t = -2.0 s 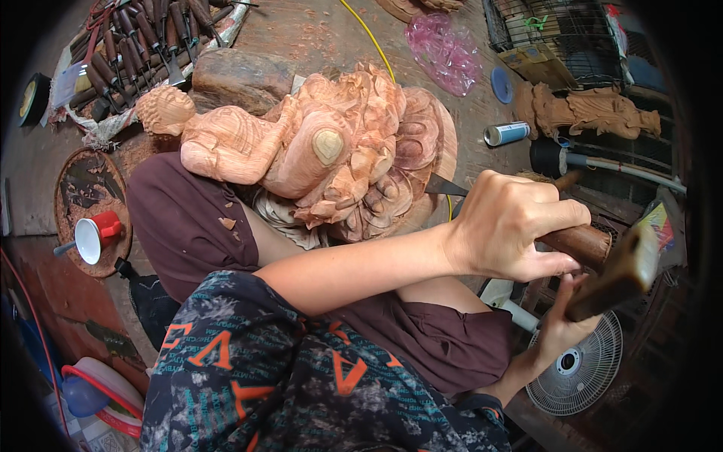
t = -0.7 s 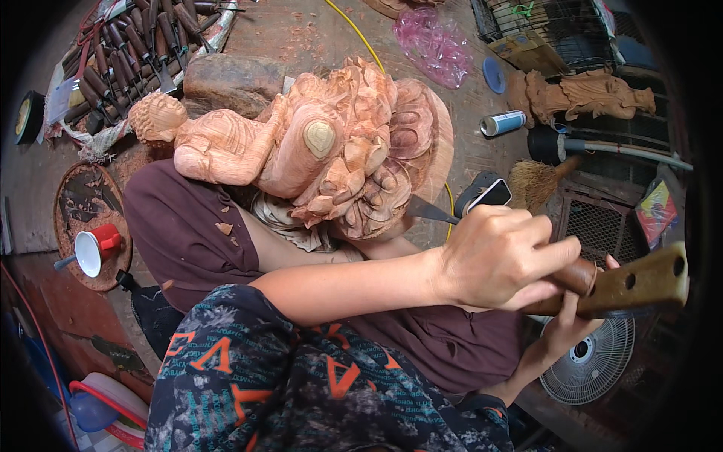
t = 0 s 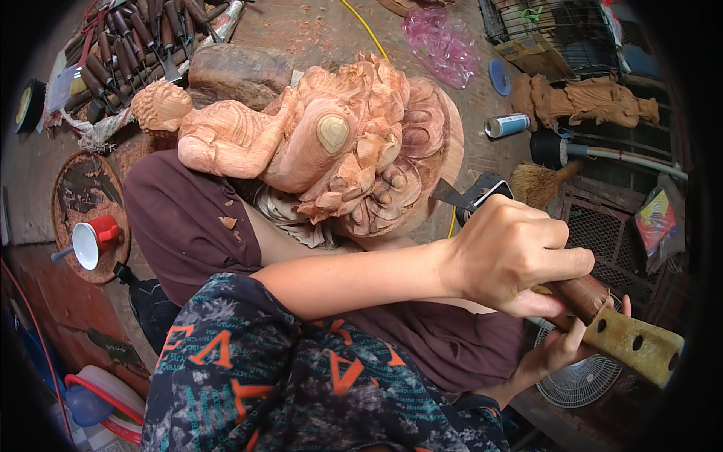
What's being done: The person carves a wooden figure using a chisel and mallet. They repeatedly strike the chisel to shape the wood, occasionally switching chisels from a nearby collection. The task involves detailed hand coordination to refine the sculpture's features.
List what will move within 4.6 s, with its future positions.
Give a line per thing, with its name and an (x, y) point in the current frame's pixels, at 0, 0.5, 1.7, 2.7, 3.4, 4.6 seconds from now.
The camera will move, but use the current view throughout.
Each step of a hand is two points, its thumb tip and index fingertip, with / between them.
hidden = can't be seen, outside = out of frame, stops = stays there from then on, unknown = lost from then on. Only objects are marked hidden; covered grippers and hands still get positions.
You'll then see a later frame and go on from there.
flat wooden mallet with holes: (616, 337) (607, 316) (612, 320) (605, 322) (598, 321) (588, 347)
wide flat chisel with wooden handle: (533, 260) (533, 251) (524, 268) (529, 263) (520, 259) (503, 285)
left hand: (551, 306)/(582, 262) (550, 292)/(579, 256) (539, 315)/(570, 275) (545, 304)/(562, 266) (536, 296)/(565, 263) (524, 339)/(548, 293)
right hand: (585, 310)/(623, 297) (562, 293)/(600, 288) (567, 294)/(602, 277) (563, 295)/(597, 282) (562, 301)/(590, 290) (562, 323)/(589, 298)

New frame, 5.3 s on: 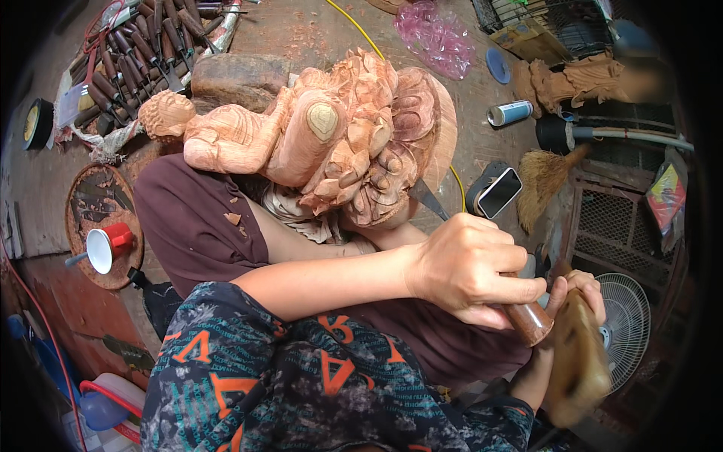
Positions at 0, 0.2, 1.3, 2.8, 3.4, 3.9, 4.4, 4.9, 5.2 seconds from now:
flat wooden mallet with holes: (576, 345) (564, 345) (620, 270) (629, 236) (641, 213) (596, 199) (504, 188) (470, 213) (470, 213)
wide flat chisel with wooden handle: (491, 271) (492, 273) (530, 222) (553, 175) (549, 133) (533, 165) (170, 3) (202, 13) (204, 8)
left hand: (507, 327)/(535, 288) (514, 322)/(535, 286) (554, 256)/(579, 213) (588, 197)/(600, 148) (585, 150)/(578, 107) (568, 189)/(574, 126) (194, 8)/outside (214, 5)/outside (142, 45)/(139, 51)
right hand: (561, 276)/(589, 287) (563, 273)/(589, 281) (567, 263)/(602, 243) (584, 231)/(604, 218) (604, 208)/(628, 192) (553, 222)/(574, 195) (490, 246)/(497, 201) (482, 262)/(479, 221) (482, 262)/(479, 220)

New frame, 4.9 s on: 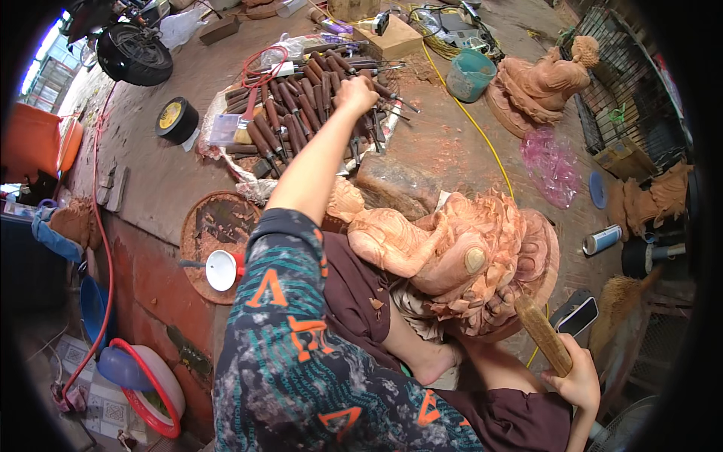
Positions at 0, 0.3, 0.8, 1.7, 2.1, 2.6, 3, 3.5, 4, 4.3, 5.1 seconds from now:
flat wooden mallet with holes: (547, 339) (547, 339) (563, 332) (648, 364) (639, 392) (621, 416) (641, 328) (673, 322) (637, 257) (620, 273) (614, 335)
narrow chisel with wooden handle: hidden hidden hidden (604, 335) (585, 337) (581, 341) (591, 235) (598, 252) (582, 251) (579, 289) hidden
left hand: (374, 96)/(366, 85) (306, 108)/(302, 112) (322, 136)/(316, 129) (619, 348)/(643, 340) (600, 371)/(627, 353) (589, 373)/(619, 354) (607, 242)/(603, 234) (616, 263)/(603, 258) (597, 251)/(580, 261) (571, 284)/(588, 272) (556, 291)/(568, 241)
right hand: (544, 379)/(552, 346) (544, 379)/(552, 345) (550, 375)/(563, 337) (613, 368)/(643, 345) (617, 377)/(646, 359) (615, 375)/(639, 365) (603, 348)/(625, 326) (650, 318)/(672, 287) (649, 314)/(667, 272) (632, 320)/(652, 282) (631, 344)/(658, 310)

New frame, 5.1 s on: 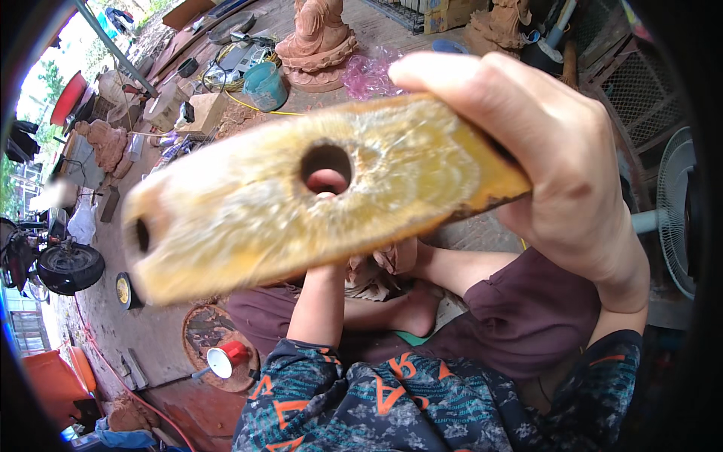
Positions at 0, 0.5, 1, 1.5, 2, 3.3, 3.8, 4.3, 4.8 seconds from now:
flat wooden mallet with holes: (361, 186) (355, 202) (341, 175) (423, 47) (340, 151) (587, 167) (598, 270) (615, 230) (616, 165)
narrow chisel with wooden handle: hidden hidden hidden (297, 142) (322, 232) (467, 230) (454, 218) (459, 199) (473, 201)
left hand: (343, 197)/(342, 145) (356, 197)/(352, 160) (344, 182)/(335, 157) (299, 98)/(306, 116) (347, 199)/(350, 195) (512, 233)/(487, 232) (496, 208)/(464, 214) (507, 187)/(473, 195) (531, 233)/(516, 181)
right hand: (462, 150)/(400, 87) (472, 166)/(414, 107) (461, 156)/(415, 96) (452, 89)/(398, 15) (460, 150)/(402, 92) (557, 213)/(575, 164) (560, 200)/(573, 187) (558, 195)/(565, 174) (567, 201)/(575, 151)

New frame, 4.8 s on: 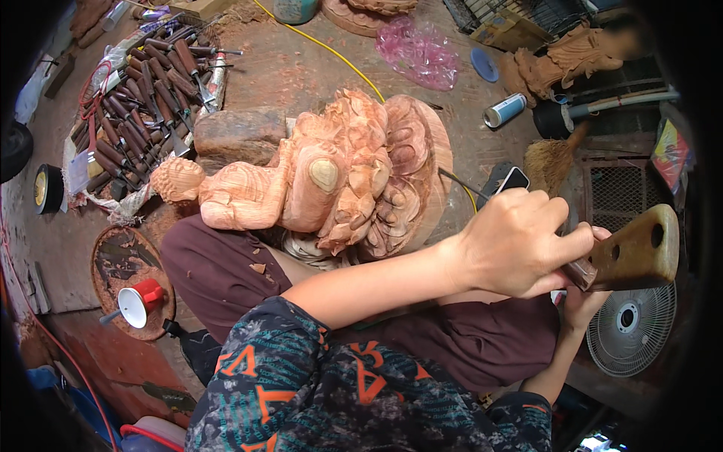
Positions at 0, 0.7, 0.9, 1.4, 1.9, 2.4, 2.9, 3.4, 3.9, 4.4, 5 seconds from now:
flat wooden mallet with holes: (621, 258) (626, 260) (623, 263) (534, 219) (522, 220) (549, 284) (563, 236) (574, 208) (582, 96) (631, 234) (613, 219)
narrow chisel with wooden handle: (525, 231) (523, 229) (524, 223) (431, 254) (443, 270) hidden hidden hidden (408, 127) (540, 221) (512, 182)
left hand: (560, 280)/(578, 239) (554, 277)/(567, 223) (556, 262)/(554, 223) (411, 337)/(456, 213) (435, 336)/(465, 222) (363, 207)/(387, 109) (336, 242)/(313, 136) (416, 140)/(382, 107) (422, 95)/(432, 106) (569, 249)/(590, 220) (573, 208)/(591, 178)
right hand: (575, 260)/(596, 229) (575, 262)/(603, 229) (575, 259)/(597, 234) (535, 257)/(553, 220) (532, 262)/(553, 219) (556, 279)/(613, 198) (562, 271)/(609, 185) (580, 229)/(621, 172) (601, 192)/(608, 119) (588, 255)/(616, 221) (578, 244)/(603, 220)

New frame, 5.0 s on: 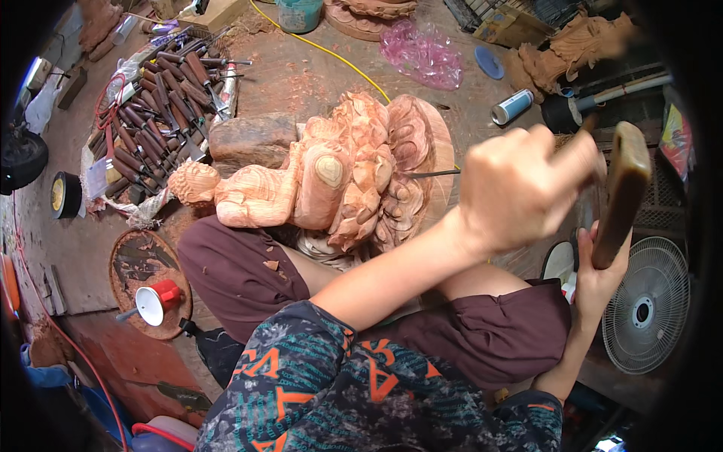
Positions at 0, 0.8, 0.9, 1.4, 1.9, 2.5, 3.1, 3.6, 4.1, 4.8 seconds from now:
flat wooden mallet with holes: (619, 203) (620, 281) (631, 284) (638, 289) (626, 253) (590, 203) (557, 182) (548, 286) (615, 291) (609, 318)
narrow chisel with wooden handle: (508, 169) (507, 237) (510, 236) (515, 246) (511, 224) (340, 242) (359, 273) (408, 256) (494, 271) (499, 260)
left hand: (573, 191)/(586, 157) (537, 287)/(555, 263) (546, 285)/(567, 256) (548, 297)/(567, 255) (518, 254)/(529, 220) (325, 260)/(389, 194) (386, 256)/(393, 220) (439, 260)/(446, 218) (523, 324)/(535, 292) (529, 300)/(565, 286)
right hand: (585, 232)/(608, 205) (590, 247)/(611, 229) (594, 244)/(625, 224) (596, 248)/(633, 228) (574, 240)/(599, 212) (554, 235)/(573, 199) (543, 227)/(564, 182) (554, 279)/(583, 211) (583, 263)/(608, 242) (585, 263)/(616, 256)

